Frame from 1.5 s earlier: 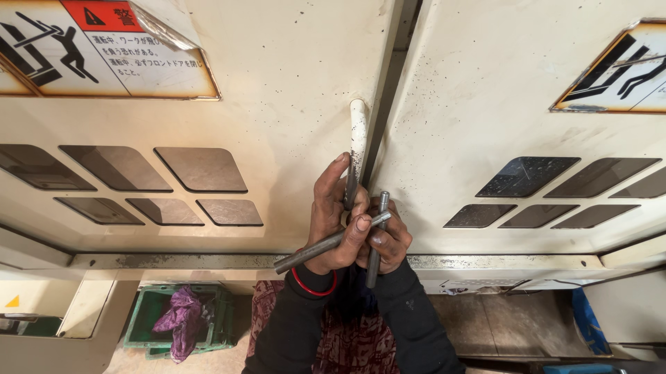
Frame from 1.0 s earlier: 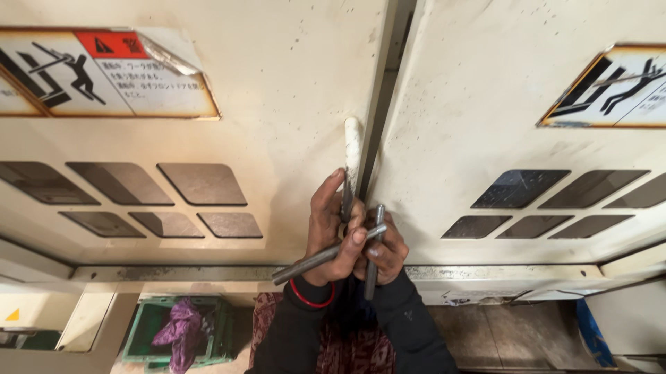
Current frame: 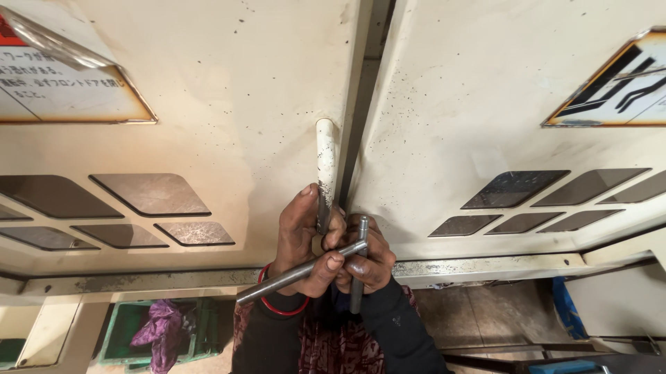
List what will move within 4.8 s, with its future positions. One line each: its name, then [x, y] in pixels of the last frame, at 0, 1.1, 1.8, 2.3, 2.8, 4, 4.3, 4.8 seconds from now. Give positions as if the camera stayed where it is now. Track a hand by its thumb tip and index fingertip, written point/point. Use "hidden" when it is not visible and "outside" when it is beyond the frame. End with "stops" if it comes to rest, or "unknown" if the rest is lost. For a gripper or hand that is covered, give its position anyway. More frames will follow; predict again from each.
cream sliding machine door with white handle: [175, 148] [148, 147] [142, 146] stops
plain dark steel rod: [302, 272] [293, 274] [290, 277] [286, 277] [288, 278] [289, 281] stops
left hand: [342, 256]/[310, 188] [329, 237]/[293, 182] [333, 236]/[293, 181] [326, 240]/[298, 180] [324, 240]/[296, 184] [330, 233]/[296, 187] stops

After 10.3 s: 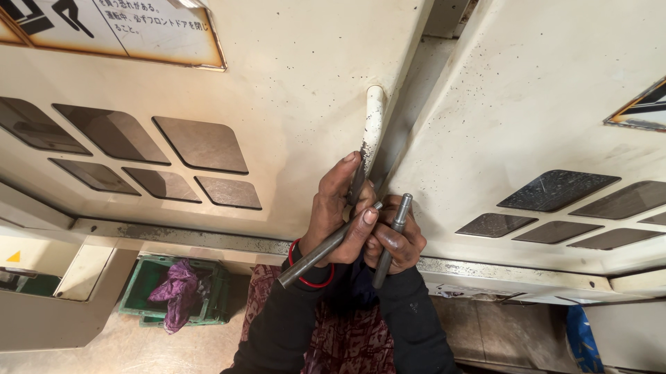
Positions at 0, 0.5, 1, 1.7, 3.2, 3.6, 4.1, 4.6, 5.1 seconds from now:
cream sliding machine door with white handle: [211, 108] [212, 108] [211, 107] [202, 112] [95, 163] [98, 163] stops
plain dark steel rod: [330, 244] [330, 245] [322, 242] [309, 237] [165, 233] [167, 233] [175, 233] stops
left hand: [374, 208]/[352, 158] [374, 207]/[353, 158] [374, 208]/[354, 155] [355, 202]/[332, 151] [192, 176]/[122, 146] [195, 176]/[124, 144] [202, 177]/[131, 142] [205, 180]/[140, 146] [205, 179]/[138, 146]

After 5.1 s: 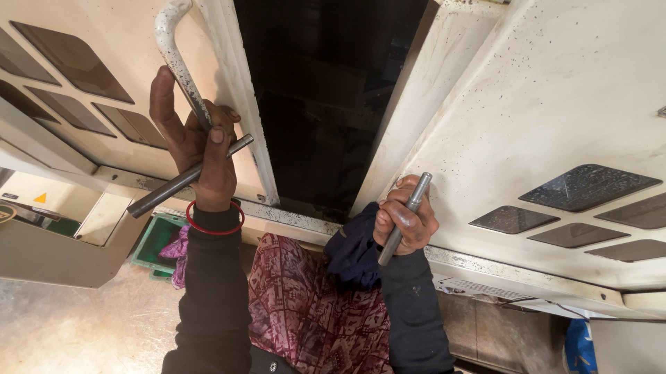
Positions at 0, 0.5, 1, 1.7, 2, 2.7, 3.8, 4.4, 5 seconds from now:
cream sliding machine door with white handle: [127, 93] [129, 94] [129, 92] [121, 97] [83, 99] [45, 115] [77, 137] [83, 118] [75, 118]
cream sliding machine door with dark windows: [552, 145] [552, 145] [552, 145] [534, 154] [533, 151] [603, 206] outside outside outside
plain dark steel rod: [189, 176] [190, 176] [190, 177] [192, 180] [181, 173] [89, 164] [35, 101] [49, 97] [38, 108]
steel rod with machined tip: [405, 218] [404, 218] [405, 220] [407, 223] [403, 220] [535, 250] outside outside outside
navy blue cloth: [353, 249] [353, 249] [353, 249] [352, 250] [355, 251] [425, 270] [592, 306] [583, 305] [586, 310]
left hand: [223, 126]/[163, 83] [224, 127]/[167, 88] [223, 127]/[161, 84] [228, 125]/[171, 83] [228, 127]/[171, 74] [107, 115]/[33, 85] [21, 98]/[45, 96] [29, 76]/[53, 82] [22, 84]/[42, 86]
right hand: [378, 213]/[384, 204] [377, 213]/[384, 205] [378, 214]/[384, 208] [378, 217]/[386, 208] [378, 198]/[386, 205] [517, 237]/[521, 228] outside outside outside

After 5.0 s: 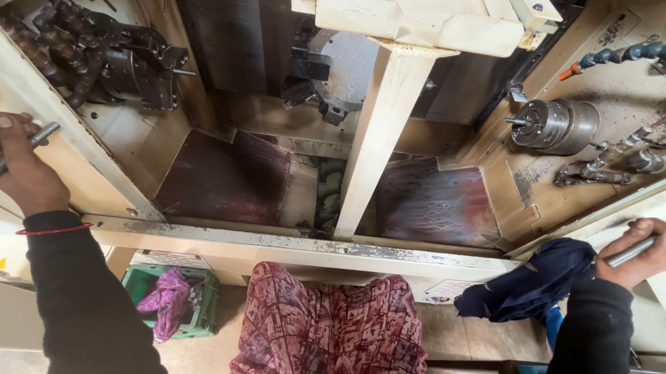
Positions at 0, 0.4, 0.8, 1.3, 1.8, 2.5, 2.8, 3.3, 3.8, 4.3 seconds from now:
cream sliding machine door with white handle: [68, 151] outside stops
cream sliding machine door with dark windows: [614, 218] outside stops
plain dark steel rod: [23, 149] [172, 270] [185, 224] [210, 207] [232, 193] [214, 215] [209, 204] [218, 202] [217, 197] [209, 196]
steel rod with machined tip: [635, 250] [439, 228] [295, 211] [308, 231] [292, 196] [202, 63] [190, 51] hidden hidden hidden
shiny machined steel rod: [183, 72] [183, 72] [183, 72] [175, 72] [230, 179] [200, 197] [191, 186] [198, 181] [195, 177] [189, 177]
navy blue cloth: [529, 280] [546, 310] stops
left hand: [10, 127]/[28, 129] [184, 269]/[183, 254] [202, 218]/[214, 216] [174, 82]/[169, 68] [223, 189]/[236, 176] [217, 219]/[217, 197] [209, 211]/[208, 189] [218, 208]/[214, 184] [215, 203]/[212, 178] [209, 203]/[206, 179]
right hand: [635, 235]/[631, 233] [392, 297]/[389, 298] [292, 215]/[295, 208] [308, 230]/[313, 213] [283, 191]/[287, 181] [207, 59]/[225, 54] [194, 51]/[219, 38] unknown

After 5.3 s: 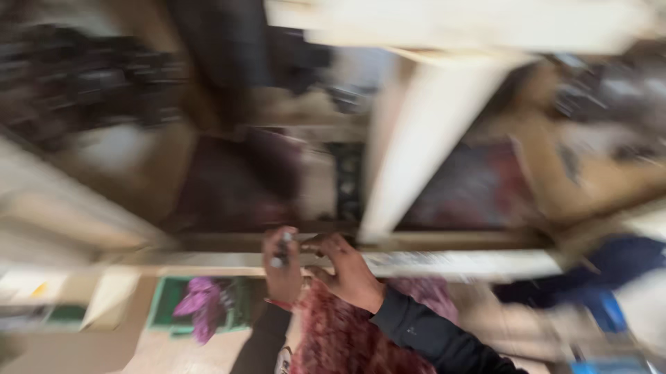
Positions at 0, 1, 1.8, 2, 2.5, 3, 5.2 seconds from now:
plain dark steel rod: [307, 246] [511, 247] [533, 229] [526, 187] [556, 87] [558, 88] hidden
shiny machined steel rod: [281, 250] [518, 126] [484, 210] [470, 251] [477, 259] [474, 256] [469, 255]
shiny machined steel rod: hidden [567, 96] [491, 217] [477, 257] [484, 263] [480, 259] [475, 258]
left hand: [297, 241]/[294, 232] [543, 99]/[532, 115] [486, 216]/[497, 216] [474, 253]/[474, 243] [473, 268]/[471, 250] [472, 265]/[467, 246] [467, 264]/[465, 246]
right hand: [316, 269]/[312, 245] [513, 247]/[521, 233] [519, 236]/[542, 217] [517, 203]/[538, 167] [542, 95]/[521, 75] [547, 102]/[529, 84] [563, 101]/[582, 91]

